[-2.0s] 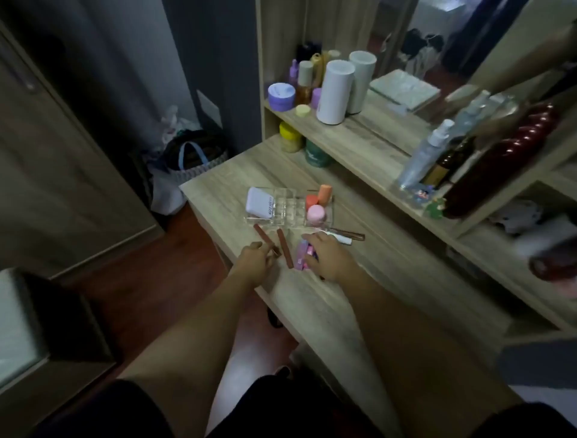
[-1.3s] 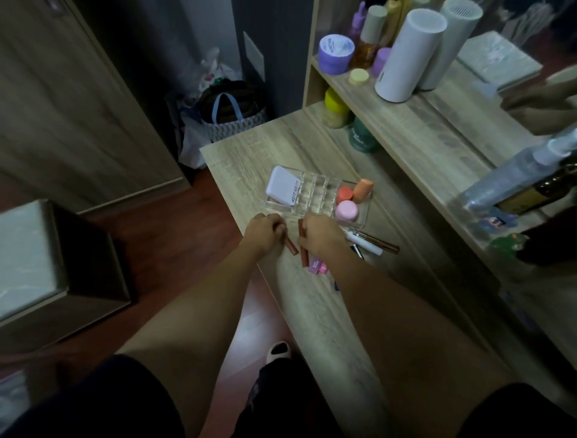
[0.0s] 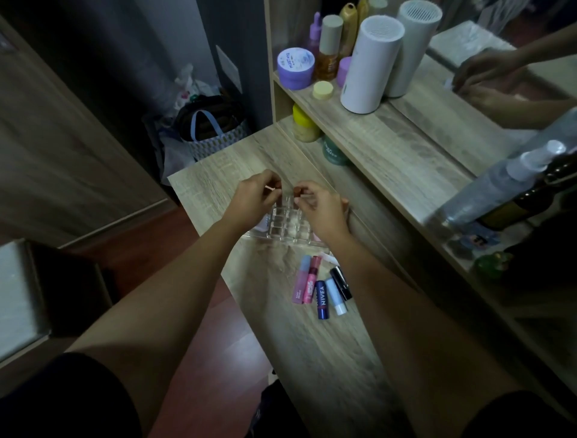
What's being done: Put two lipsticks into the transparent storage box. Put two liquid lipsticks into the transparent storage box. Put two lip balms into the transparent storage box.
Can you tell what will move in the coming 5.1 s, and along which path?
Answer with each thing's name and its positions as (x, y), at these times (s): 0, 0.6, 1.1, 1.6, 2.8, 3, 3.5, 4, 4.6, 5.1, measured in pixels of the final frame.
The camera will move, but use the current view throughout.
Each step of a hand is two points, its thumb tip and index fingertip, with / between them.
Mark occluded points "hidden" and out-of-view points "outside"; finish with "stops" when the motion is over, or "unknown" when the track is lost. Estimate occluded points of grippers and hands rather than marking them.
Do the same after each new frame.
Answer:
pink lip gloss with blue cap: (301, 279) (301, 279) (301, 279) (301, 274) (264, 205) (268, 202) (272, 205) (280, 205) stops
lip gloss with shiny metallic cap: (347, 268) (347, 268) (347, 268) (347, 259) (316, 197) (312, 197) stops
bright pink lip tint: (311, 279) (311, 279) (311, 279) (311, 279) (311, 279) (311, 279) (311, 279) (311, 279) (311, 279) (299, 272)
left hand: (278, 190)/(277, 184) (278, 192)/(278, 184) (269, 202)/(262, 187) (310, 277)/(296, 270) (268, 209)/(259, 204) (274, 208)/(263, 204) (277, 209)/(265, 209) (287, 211)/(272, 207) (301, 259)/(297, 264) (303, 266)/(297, 251)
right hand: (298, 202)/(295, 189) (294, 201)/(292, 190) (302, 207)/(301, 188) (361, 256)/(356, 248) (310, 203)/(313, 190) (307, 205)/(308, 192) (306, 206)/(309, 194) (307, 205)/(311, 190) (336, 252)/(337, 251) (337, 254)/(335, 248)

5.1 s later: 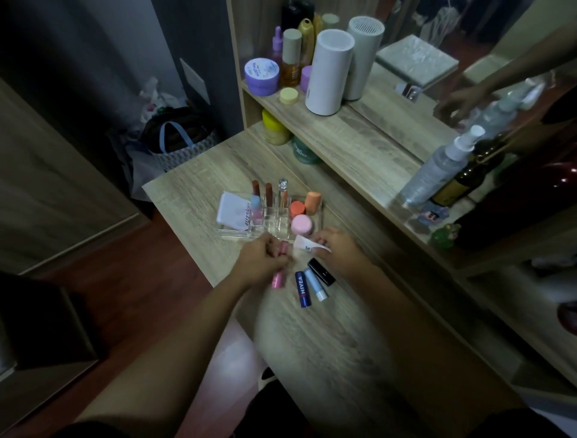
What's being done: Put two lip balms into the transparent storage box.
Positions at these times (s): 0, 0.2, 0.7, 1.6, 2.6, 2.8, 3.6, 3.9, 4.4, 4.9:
bright pink lip tint: (280, 266) (264, 230) (263, 210) (269, 213) (270, 207) stops
white squeeze tube: (311, 245) (303, 215) (285, 206) (282, 215) (283, 207) stops
dark blue Nivea lip balm: (303, 289) (303, 289) (303, 289) (303, 289) (301, 288) (289, 285) (247, 221) (249, 218) (252, 218) (255, 222)
light blue lip balm: (316, 284) (316, 284) (316, 284) (316, 284) (312, 282) (307, 282) (283, 217) (271, 223) stops
black lipstick: (321, 272) (321, 272) (321, 272) (321, 272) (321, 272) (321, 272) (321, 272) (321, 272) (321, 272) (311, 258)
left hand: (284, 257)/(277, 245) (264, 218)/(259, 207) (261, 211)/(259, 205) (265, 205)/(262, 204) (299, 284)/(296, 274) (285, 278)/(280, 271) (245, 218)/(243, 211) (251, 222)/(247, 212) (253, 222)/(249, 216) (250, 236)/(242, 225)
right hand: (314, 244)/(312, 239) (304, 217)/(304, 205) (287, 209)/(287, 202) (288, 215)/(287, 205) (317, 283)/(320, 277) (309, 278)/(314, 272) (280, 225)/(285, 214) (269, 229)/(272, 219) (269, 229)/(271, 217) (288, 241)/(290, 227)

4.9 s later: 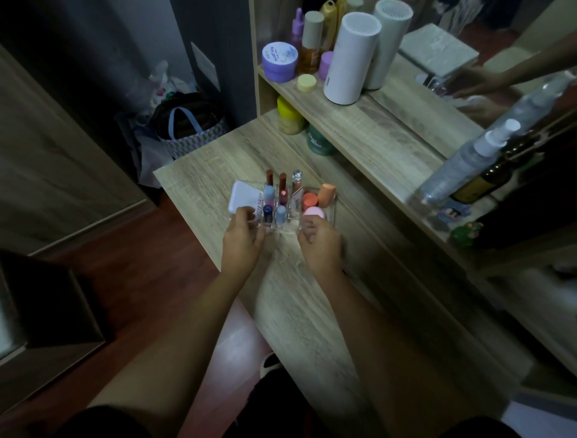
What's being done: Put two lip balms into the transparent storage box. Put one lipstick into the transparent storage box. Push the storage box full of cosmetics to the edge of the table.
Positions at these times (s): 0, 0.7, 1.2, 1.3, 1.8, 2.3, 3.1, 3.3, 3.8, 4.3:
black lipstick: (323, 249) (313, 231) (301, 213) (300, 215) (295, 215) stops
transparent cosmetics storage box: (282, 210) (282, 210) (282, 210) (282, 210) (282, 210) (282, 210) (282, 210) (283, 211) (282, 212) (304, 233)
left hand: (263, 227)/(255, 216) (284, 272)/(276, 248) (285, 272)/(276, 248) (285, 272)/(276, 248) (286, 270)/(277, 246) (285, 267)/(276, 243) (233, 235)/(220, 220) (245, 226)/(236, 208) (236, 221)/(238, 199) (256, 233)/(262, 211)
right hand: (301, 233)/(303, 219) (306, 226)/(317, 217) (296, 222)/(305, 210) (294, 223)/(302, 210) (291, 224)/(298, 207) (290, 222)/(297, 210) (300, 230)/(320, 203) (309, 245)/(339, 214) (310, 236)/(330, 209) (329, 262)/(361, 234)

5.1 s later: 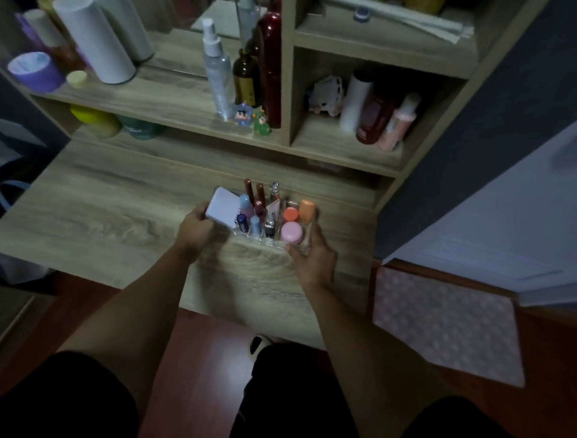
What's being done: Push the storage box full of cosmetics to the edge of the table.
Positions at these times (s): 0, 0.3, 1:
transparent cosmetics storage box: (261, 221) (268, 215) (273, 205)
left hand: (222, 223)/(223, 206) (226, 216)/(231, 197) (229, 212)/(217, 190)
right hand: (288, 248)/(316, 218) (294, 241)/(322, 213) (293, 235)/(323, 211)

